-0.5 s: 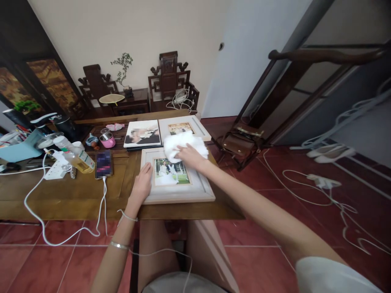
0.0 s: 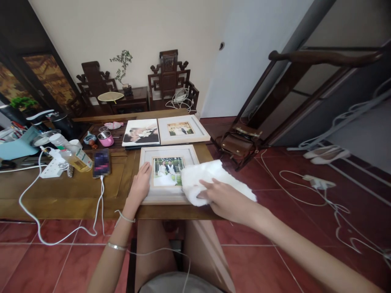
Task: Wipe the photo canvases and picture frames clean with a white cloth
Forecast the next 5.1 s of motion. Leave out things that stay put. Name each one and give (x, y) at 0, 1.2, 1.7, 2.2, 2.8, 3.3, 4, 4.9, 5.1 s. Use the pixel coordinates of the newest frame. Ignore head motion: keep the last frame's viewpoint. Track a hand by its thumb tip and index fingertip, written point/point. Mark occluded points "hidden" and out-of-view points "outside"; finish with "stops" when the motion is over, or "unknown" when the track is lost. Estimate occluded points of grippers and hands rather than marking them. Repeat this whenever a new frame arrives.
white cloth: (211, 182) (195, 152) (197, 183) (179, 152) (177, 175) (172, 169) (166, 175) (175, 189) (202, 187)
left hand: (144, 178)/(153, 167) (144, 180)/(154, 167) (145, 179)/(154, 166) (144, 178)/(153, 166) (144, 179)/(153, 165) (145, 176)/(152, 162) (145, 169)/(149, 161) stops
right hand: (215, 197)/(197, 198) (189, 166)/(180, 157) (199, 201)/(182, 201) (175, 167)/(165, 161) (184, 191)/(167, 190) (174, 186)/(159, 185) (161, 194)/(151, 191) (165, 209)/(157, 206) (196, 209)/(182, 202)

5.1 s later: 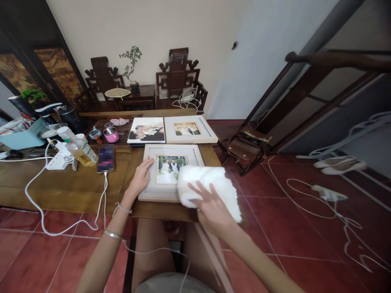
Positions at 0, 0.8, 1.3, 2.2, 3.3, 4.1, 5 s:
white cloth: (207, 189) (211, 188) (199, 154) (170, 172) (160, 148) (197, 149) (199, 150)
left hand: (148, 169)/(157, 160) (148, 172)/(157, 162) (148, 171)/(156, 161) (149, 165)/(153, 157) (148, 176)/(163, 169) (147, 175)/(156, 160) (147, 174)/(156, 161)
right hand: (199, 211)/(185, 202) (206, 213)/(192, 208) (198, 171)/(186, 166) (163, 191)/(153, 187) (158, 161)/(149, 158) (199, 163)/(186, 158) (196, 164)/(185, 160)

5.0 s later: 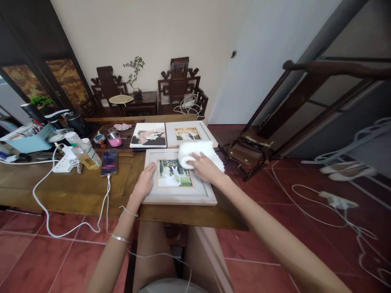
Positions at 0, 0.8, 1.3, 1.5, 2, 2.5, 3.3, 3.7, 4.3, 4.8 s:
white cloth: (199, 155) (182, 192) (197, 152) (168, 154) (203, 157) (205, 163) (198, 196) (204, 184) (196, 161) (193, 177)
right hand: (197, 168)/(186, 164) (176, 211)/(166, 207) (196, 169)/(184, 162) (170, 164)/(159, 162) (209, 171)/(193, 168) (209, 177)/(193, 171) (190, 214)/(176, 207) (208, 205)/(191, 199) (195, 177)/(183, 172) (189, 190)/(175, 183)

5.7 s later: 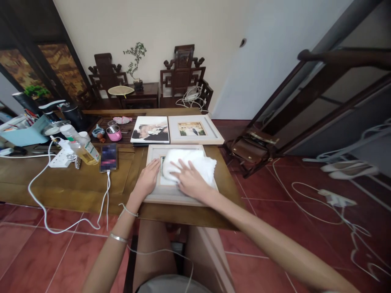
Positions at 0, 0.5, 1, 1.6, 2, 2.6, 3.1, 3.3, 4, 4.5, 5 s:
white cloth: (189, 166) (176, 179) (212, 189) (164, 151) (205, 147) (214, 189) (195, 165) (204, 198) (175, 182) (218, 190) (236, 201)
picture frame with green garden wedding photo: (177, 172) (177, 172) (178, 172) (177, 173) (178, 172) (177, 171) (177, 171) (178, 171) (177, 171) (175, 171) (153, 171)
left hand: (158, 170)/(163, 161) (152, 166)/(157, 156) (154, 172)/(161, 162) (152, 175)/(165, 166) (151, 176)/(163, 164) (151, 175)/(162, 163) (151, 174)/(162, 162) (152, 174)/(162, 163) (149, 165)/(149, 154) (153, 169)/(147, 162) (124, 178)/(125, 178)
right hand: (180, 181)/(168, 171) (167, 198)/(156, 192) (209, 214)/(189, 203) (165, 163)/(152, 160) (205, 158)/(193, 157) (222, 206)/(198, 197) (193, 180)/(179, 175) (209, 219)/(185, 214) (170, 202)/(156, 198) (229, 215)/(206, 208) (238, 227)/(227, 232)

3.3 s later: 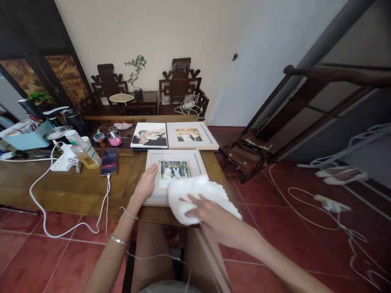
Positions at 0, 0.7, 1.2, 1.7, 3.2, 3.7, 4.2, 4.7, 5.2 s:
white cloth: (200, 200) (173, 185) (214, 193) (231, 203) (228, 207) stops
picture frame with green garden wedding photo: (176, 175) (175, 175) (173, 175) (152, 175) hidden hidden (206, 135) (194, 136) (189, 135)
picture frame with golden wedding photo: (189, 135) (189, 135) (189, 135) (189, 135) (187, 133) (189, 136) (163, 179) stops
left hand: (151, 178)/(161, 167) (149, 168)/(149, 158) (152, 173)/(147, 166) (125, 180)/(126, 181) (184, 144)/(181, 144) (166, 159)/(165, 157) (140, 213)/(136, 211) (140, 210)/(136, 210) (142, 208)/(136, 204)
right hand: (206, 220)/(183, 216) (168, 204)/(155, 200) (225, 217)/(204, 211) (233, 228)/(223, 233) unknown

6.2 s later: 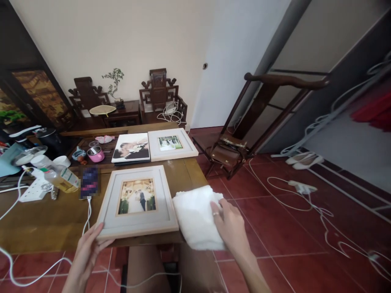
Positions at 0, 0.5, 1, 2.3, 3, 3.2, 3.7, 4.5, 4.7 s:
white cloth: (199, 216) (207, 218) (208, 210) (182, 170) (188, 194) (186, 182) (185, 187) (181, 179) (192, 203)
picture frame with golden wedding photo: (137, 197) (137, 197) (141, 193) (158, 193) (158, 192) stops
left hand: (106, 227)/(106, 221) (107, 227)/(108, 221) (116, 207)/(110, 196) (132, 195)/(140, 182) (139, 192)/(141, 181) (141, 193)/(142, 181) (133, 196)/(140, 180) (136, 193)/(142, 181) (140, 191)/(143, 181)
right hand: (213, 203)/(213, 207) (224, 224)/(228, 212) (209, 231)/(205, 232) (186, 183)/(174, 178) (196, 215)/(181, 212) (190, 197)/(178, 191) (185, 206)/(172, 200) (175, 192)/(166, 187) (189, 223)/(174, 218)

